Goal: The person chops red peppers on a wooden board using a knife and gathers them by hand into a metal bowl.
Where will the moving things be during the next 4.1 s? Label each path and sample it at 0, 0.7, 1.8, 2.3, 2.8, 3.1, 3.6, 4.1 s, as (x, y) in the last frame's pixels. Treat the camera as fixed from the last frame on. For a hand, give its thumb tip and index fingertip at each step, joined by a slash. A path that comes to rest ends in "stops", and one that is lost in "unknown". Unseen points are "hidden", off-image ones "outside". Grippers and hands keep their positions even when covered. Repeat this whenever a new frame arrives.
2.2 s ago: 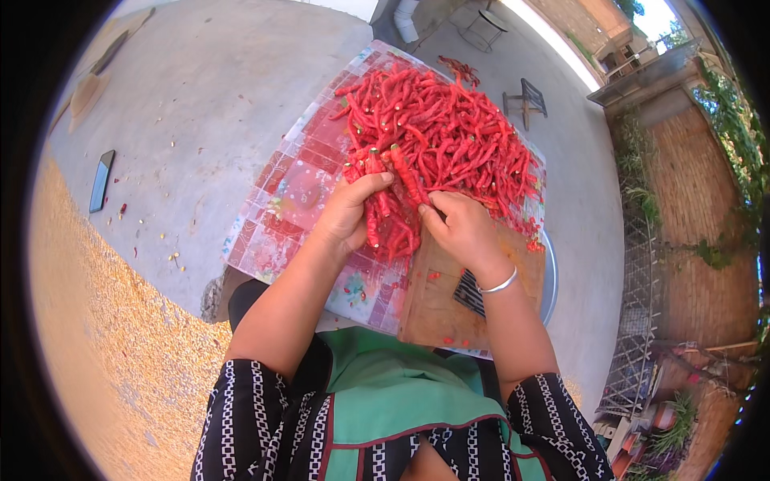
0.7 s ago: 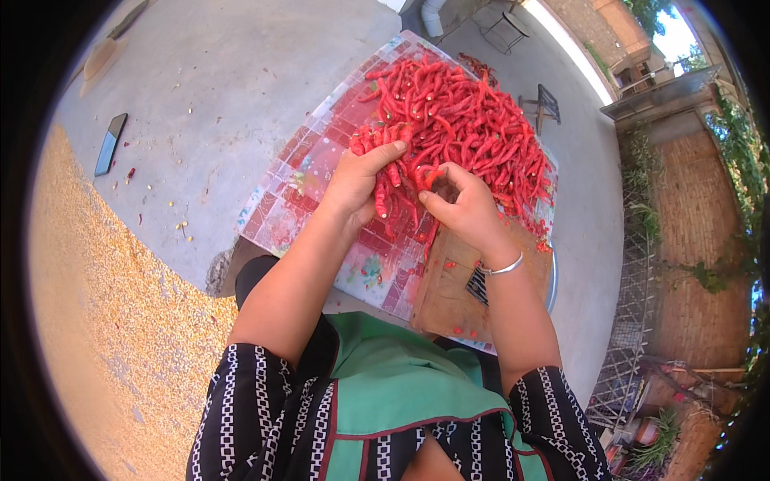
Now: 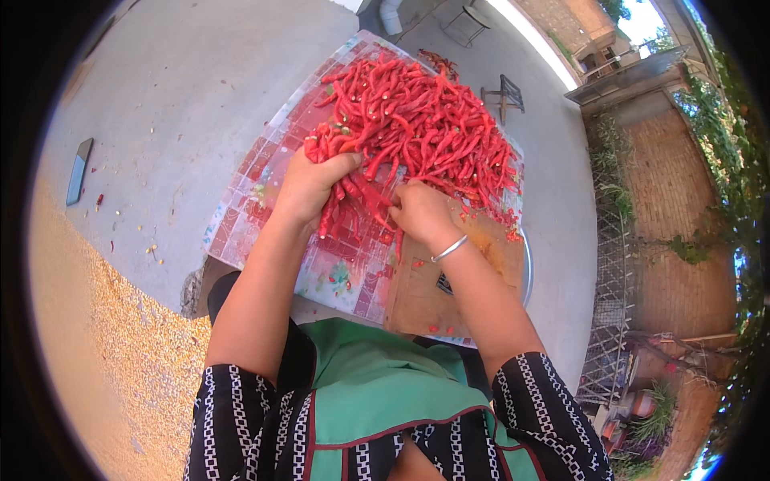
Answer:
kitchen cleaver with striped blade: (445, 284) (485, 294) (504, 228) (492, 223) (517, 252) (513, 268) stops
bunch of red chili peppers: (337, 168) (357, 180) (477, 262) (480, 265) (483, 269) stops
left hand: (356, 158)/(357, 145) (373, 186)/(366, 163) (479, 268)/(493, 233) (471, 280)/(474, 272) stops
right hand: (392, 206)/(401, 199) (478, 271)/(481, 252) (485, 249)/(483, 247) (517, 253)/(521, 235) (523, 290)/(531, 285) (525, 308)/(533, 302) stops

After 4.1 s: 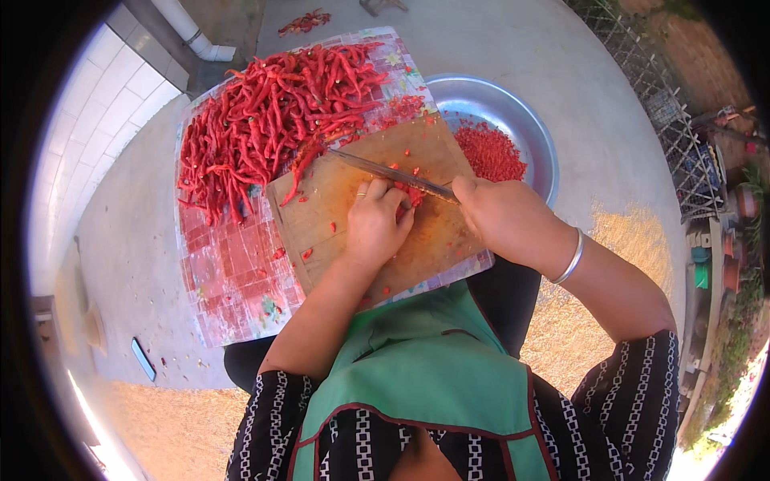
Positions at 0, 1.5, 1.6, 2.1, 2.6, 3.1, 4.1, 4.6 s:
kitchen cleaver with striped blade: (403, 179) (383, 178) (385, 178) (382, 172) (376, 179) (400, 197) (372, 184) (372, 183)
bunch of red chili peppers: (408, 197) (400, 203) (400, 204) (397, 202) (395, 208) (395, 210) (385, 210) (384, 213)
left hand: (408, 210)/(403, 204) (406, 208)/(402, 198) (405, 209)/(401, 199) (401, 210)/(395, 205) (400, 217)/(393, 209) (399, 217)/(391, 212) (386, 220)/(382, 214) (389, 227)/(384, 218)
right hand: (471, 213)/(472, 199) (441, 204)/(447, 195) (442, 203)/(448, 194) (437, 203)/(443, 194) (432, 207)/(434, 198) (463, 226)/(463, 215) (431, 214)/(435, 205) (431, 212)/(432, 202)

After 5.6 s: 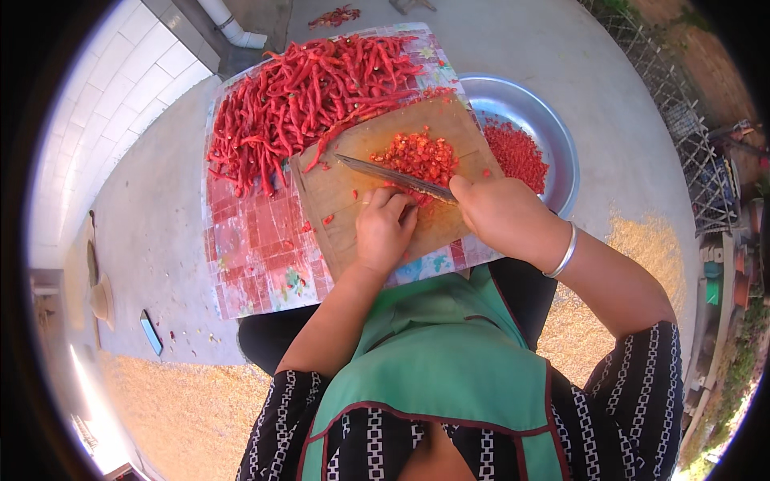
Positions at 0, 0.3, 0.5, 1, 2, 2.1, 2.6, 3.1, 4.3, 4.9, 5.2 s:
kitchen cleaver with striped blade: (403, 180) (385, 176) (391, 169) (392, 171) (391, 189) (394, 193) (376, 188) (366, 176) (380, 176) (383, 184) (382, 184)
bunch of red chili peppers: (411, 200) (413, 202) (411, 200) (409, 200) (402, 209) (405, 209) (401, 213) (393, 208) hidden hidden hidden
left hand: (414, 210)/(411, 202) (414, 210)/(411, 202) (412, 209)/(407, 202) (411, 212)/(407, 206) (404, 221)/(402, 213) (405, 218)/(403, 210) (404, 220)/(399, 214) (399, 223)/(395, 216) (409, 215)/(407, 208) (399, 217)/(395, 208) (395, 218)/(393, 209)
right hand: (465, 204)/(469, 197) (442, 200)/(445, 193) (446, 196)/(453, 190) (448, 201)/(451, 193) (456, 215)/(457, 204) (453, 219)/(455, 208) (443, 214)/(445, 206) (427, 212)/(429, 204) (433, 207)/(440, 200) (428, 212)/(437, 204) (427, 212)/(434, 201)

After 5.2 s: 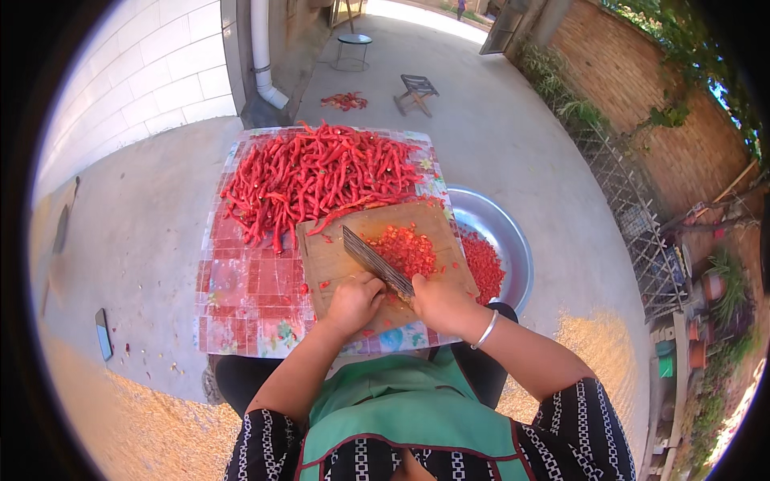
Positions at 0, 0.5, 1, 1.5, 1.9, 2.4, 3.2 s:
kitchen cleaver with striped blade: (380, 266) (364, 250) (365, 267) (352, 255) (356, 264) (351, 267) (466, 225)
left hand: (383, 296)/(382, 289) (380, 297)/(380, 289) (369, 302)/(367, 295) (363, 301)/(362, 293) (355, 298)/(355, 289) (350, 299)/(348, 291) (335, 301)/(338, 288)
right hand: (413, 294)/(419, 286) (399, 286)/(407, 278) (394, 297)/(402, 290) (384, 288)/(392, 280) (387, 289)/(394, 283) (384, 300)/(393, 292) (481, 278)/(480, 254)

